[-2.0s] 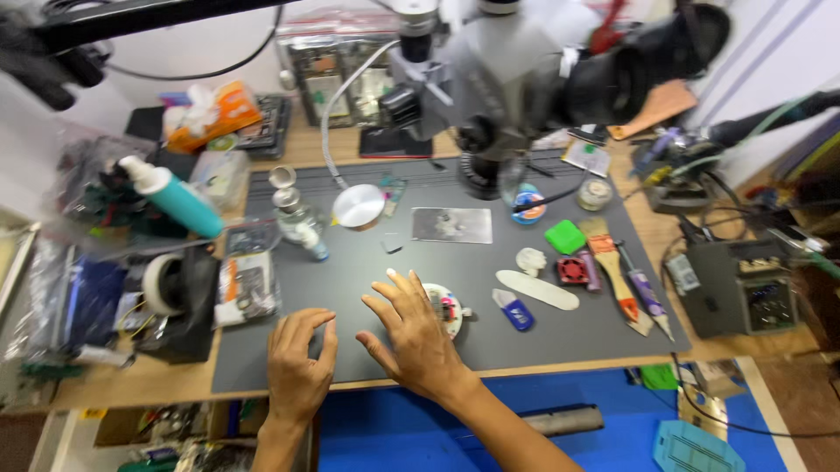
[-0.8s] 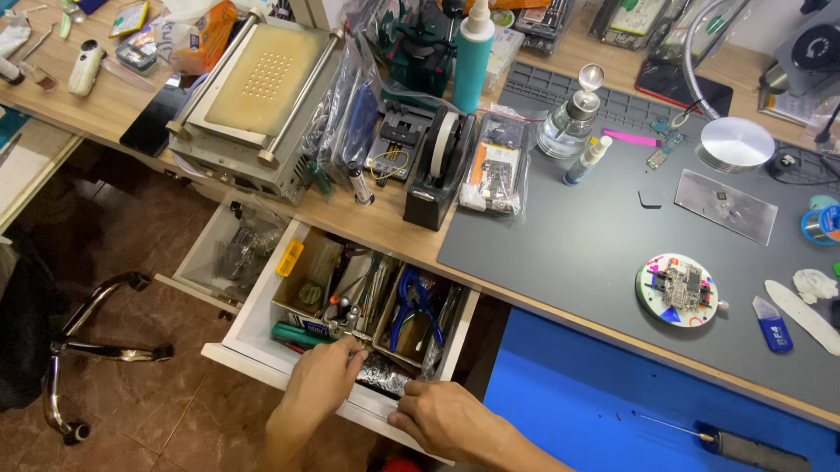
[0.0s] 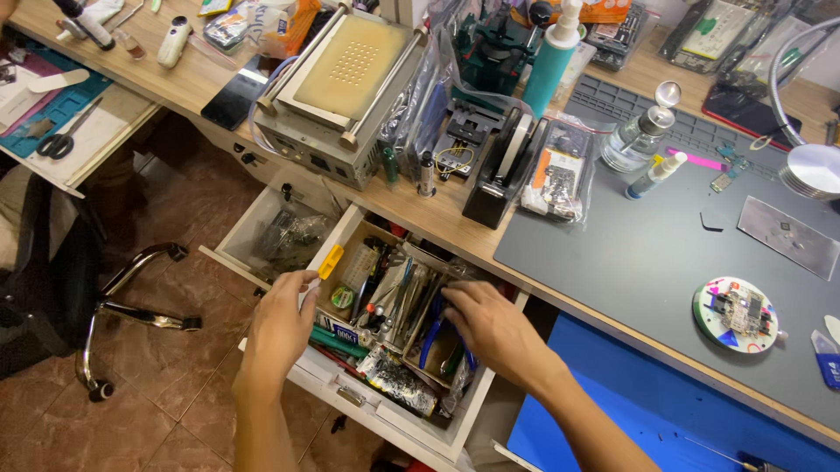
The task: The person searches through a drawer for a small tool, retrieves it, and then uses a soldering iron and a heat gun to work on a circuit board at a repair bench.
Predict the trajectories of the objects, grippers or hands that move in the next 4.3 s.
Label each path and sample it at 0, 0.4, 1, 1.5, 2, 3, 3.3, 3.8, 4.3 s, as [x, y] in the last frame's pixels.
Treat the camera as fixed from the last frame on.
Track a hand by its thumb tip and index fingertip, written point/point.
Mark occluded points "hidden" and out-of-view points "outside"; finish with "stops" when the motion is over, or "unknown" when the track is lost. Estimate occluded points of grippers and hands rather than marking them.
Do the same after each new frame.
crumpled black and silver tube: [396, 379] [396, 379] [396, 379] hidden hidden [404, 393] [355, 352] [348, 344] [348, 344]
left hand: [314, 294]/[316, 277] [366, 292]/[366, 300] [353, 277]/[361, 269] [358, 260]/[365, 257] [346, 284]/[377, 248] [372, 269]/[371, 254] [364, 260]/[368, 247] [359, 258]/[367, 252] [357, 258]/[366, 252]
right hand: [448, 314]/[444, 296] [423, 324]/[414, 310] [432, 314]/[429, 311] [385, 371]/[355, 355] [385, 383]/[380, 383] [406, 383]/[398, 376] [361, 374]/[354, 322] [468, 296]/[485, 275] [456, 333]/[460, 315]

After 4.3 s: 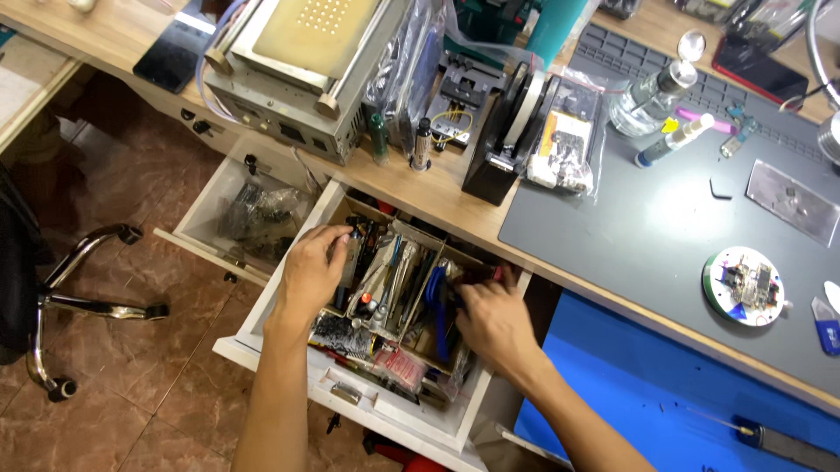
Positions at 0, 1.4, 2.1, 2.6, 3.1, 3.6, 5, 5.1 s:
glossy black pen-shaped tool: hidden hidden hidden hidden [350, 268] [353, 250] hidden hidden
left hand: [344, 243]/[353, 235] [376, 229]/[362, 253] [343, 227]/[328, 254] [357, 227]/[357, 244] [351, 225]/[349, 240] [344, 242]/[355, 239] [368, 226]/[377, 227] [374, 225]/[384, 220]
right hand: [455, 317]/[459, 297] [417, 317]/[411, 301] [430, 313]/[425, 297] [427, 315]/[423, 299] [431, 314]/[425, 299] [423, 312]/[417, 294] [349, 383]/[356, 390] [352, 376]/[352, 382]

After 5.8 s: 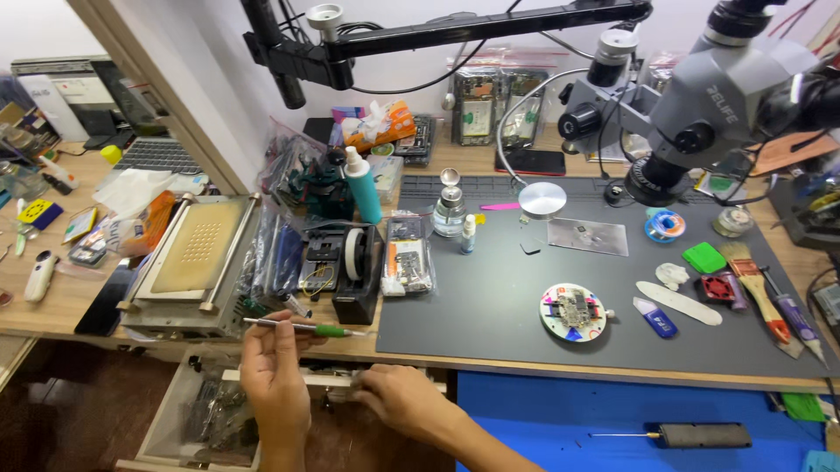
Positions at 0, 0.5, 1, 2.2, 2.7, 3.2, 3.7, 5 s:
green-handled precision knife: [304, 326] [502, 290] [508, 287] [509, 308] [507, 307] [514, 313] [548, 357] [555, 370]
left hand: [282, 327]/[290, 316] [511, 283]/[506, 280] [534, 285]/[525, 274] [546, 307]/[533, 295] [542, 306]/[529, 293] [551, 311]/[545, 298] [578, 339]/[588, 328] [578, 346]/[594, 337]
right hand: [354, 396]/[357, 390] [604, 340]/[596, 330] [637, 308]/[630, 296] [576, 349]/[589, 275] [556, 342]/[596, 274] [569, 342]/[591, 276] [573, 350]/[597, 283] [581, 342]/[599, 283]

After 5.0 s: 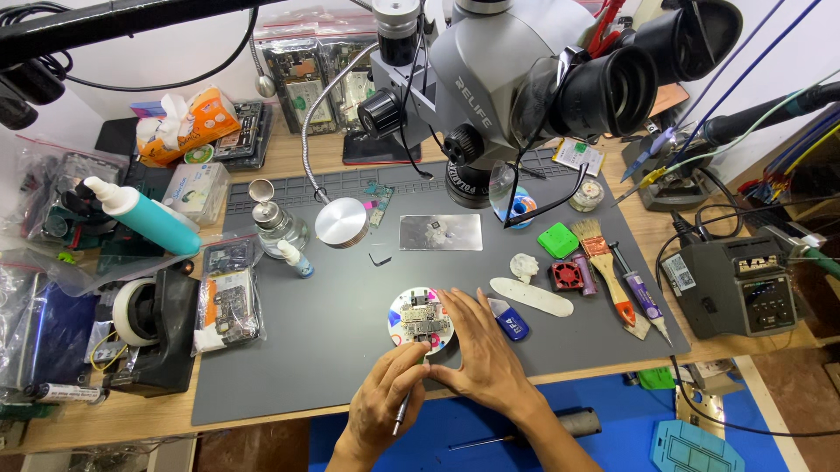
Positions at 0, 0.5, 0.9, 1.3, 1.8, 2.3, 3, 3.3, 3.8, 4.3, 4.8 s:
white tool drawer: hidden hidden hidden hidden hidden hidden hidden hidden [188, 425] [189, 424] outside
green-handled precision knife: [408, 393] [405, 396] [355, 365] [349, 358] [339, 348] [413, 340] [471, 300] stops
left hand: [417, 374]/[427, 365] [414, 377]/[426, 370] [377, 357]/[372, 353] [371, 349]/[359, 341] [361, 341]/[341, 338] [438, 341]/[438, 333] [297, 367]/[304, 358] [188, 426]/[192, 435] [230, 441]/[220, 417] outside/[206, 445] outside
right hand: [419, 368]/[439, 294] [427, 367]/[439, 295] [409, 377]/[436, 290] [408, 369]/[439, 281] [501, 297]/[511, 279] [466, 354]/[472, 324] [374, 334]/[369, 316] [224, 423]/[210, 406] [192, 440]/[180, 426] outside/[183, 456] outside

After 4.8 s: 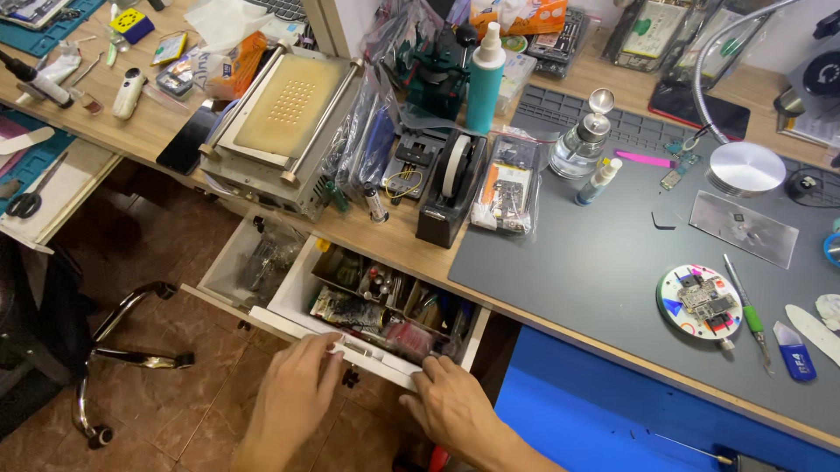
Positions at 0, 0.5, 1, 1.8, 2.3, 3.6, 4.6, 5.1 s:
white tool drawer: [377, 315] [365, 350] [358, 353] stops
dark metal tool handle with brass tip: hidden hidden hidden hidden hidden hidden [380, 321] [400, 328]
left hand: [341, 357]/[340, 337] [343, 320]/[343, 299] [360, 296]/[359, 287] [367, 307]/[365, 305] [393, 311]/[395, 317] [378, 311]/[384, 309] [364, 310]/[373, 306] [393, 328]/[393, 323]
right hand: [402, 400]/[421, 390] [411, 381]/[412, 379] [427, 364]/[425, 359] [369, 441]/[392, 446] [373, 441]/[375, 439] [390, 352]/[391, 346] [392, 334]/[387, 328] [388, 350]/[392, 346]

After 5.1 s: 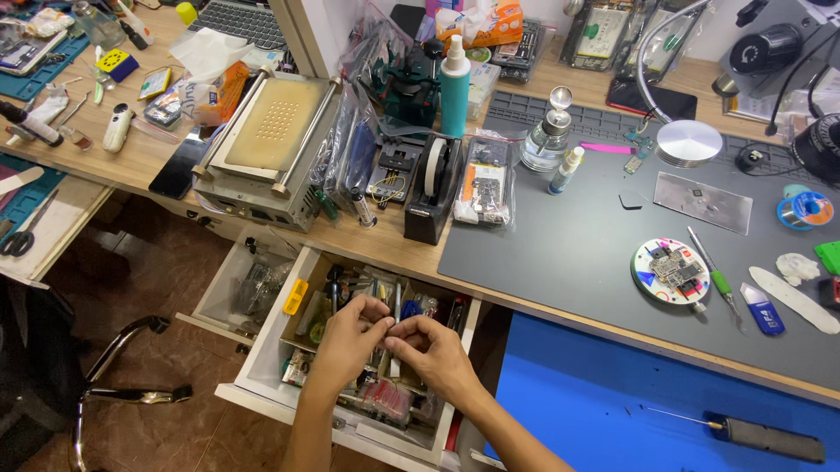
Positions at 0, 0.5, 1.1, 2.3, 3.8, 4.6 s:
dark metal tool handle with brass tip: [396, 321] [404, 338] [403, 329] [394, 308] [588, 219] [578, 211]
slim silver metal tool: hidden hidden hidden [371, 324] [589, 209] [612, 206]
left hand: [390, 321]/[389, 318] [366, 302]/[372, 301] [384, 318]/[386, 313] [376, 303]/[373, 307] [576, 228]/[579, 219] [570, 225]/[568, 206]
right hand: [387, 342]/[390, 339] [400, 350]/[404, 328] [400, 341]/[397, 333] [388, 325]/[380, 324] [574, 244]/[592, 228] [611, 235]/[608, 218]

